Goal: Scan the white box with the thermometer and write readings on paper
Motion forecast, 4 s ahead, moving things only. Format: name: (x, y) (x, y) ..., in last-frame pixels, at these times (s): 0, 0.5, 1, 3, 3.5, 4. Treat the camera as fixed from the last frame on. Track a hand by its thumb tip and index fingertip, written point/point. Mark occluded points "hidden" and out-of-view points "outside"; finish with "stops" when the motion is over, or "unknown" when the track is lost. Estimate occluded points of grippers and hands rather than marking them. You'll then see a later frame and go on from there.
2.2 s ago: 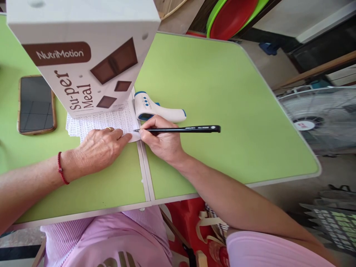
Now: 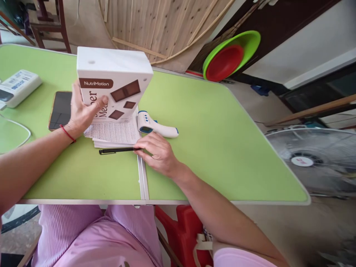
black pen: (121, 150) (114, 156) stops
white and blue infrared thermometer: (154, 126) (154, 126) (155, 128) (140, 141) stops
right hand: (133, 148)/(131, 150) (131, 154)/(124, 154) (152, 134)/(152, 119) (133, 153)/(132, 149) (134, 153)/(134, 151) (134, 154)/(139, 156)

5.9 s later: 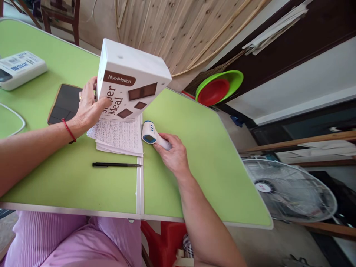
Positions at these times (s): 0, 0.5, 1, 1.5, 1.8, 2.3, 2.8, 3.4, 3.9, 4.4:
black pen: (117, 165) (116, 164) (168, 131) (172, 155) stops
left hand: (107, 109)/(110, 85) (122, 126)/(144, 115) (122, 126)/(130, 127) (119, 147)/(124, 150) stops
right hand: (152, 143)/(155, 136) (133, 161)/(130, 160) (152, 149)/(151, 149) (145, 148)/(148, 152) stops

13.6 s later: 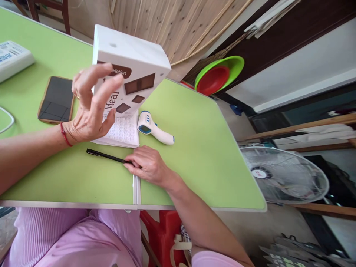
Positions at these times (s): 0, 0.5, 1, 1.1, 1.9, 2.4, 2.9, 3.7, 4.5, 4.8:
black pen: (112, 157) (185, 149) (165, 147) (165, 147) (162, 148) (164, 148) stops
left hand: (118, 112)/(118, 79) (117, 139)/(120, 142) (112, 140)/(123, 146) stops
right hand: (123, 162)/(124, 165) (151, 141)/(154, 141) (138, 142)/(140, 145) (138, 142)/(139, 146) (137, 142)/(138, 147) (138, 142)/(139, 146) (138, 143)/(139, 146) stops

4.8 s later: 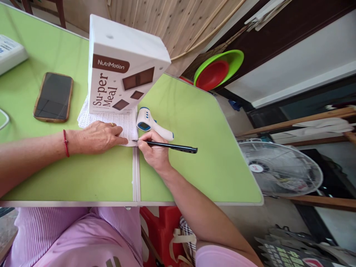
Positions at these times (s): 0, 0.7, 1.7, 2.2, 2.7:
black pen: (165, 145) (165, 145) (181, 140) (111, 155) (107, 158)
left hand: (112, 138)/(122, 143) (112, 138)/(123, 143) (118, 118)/(122, 118) unknown
right hand: (139, 140)/(141, 144) (138, 139)/(140, 144) (149, 135)/(146, 133) (127, 154)/(123, 154) (148, 131)/(151, 121)

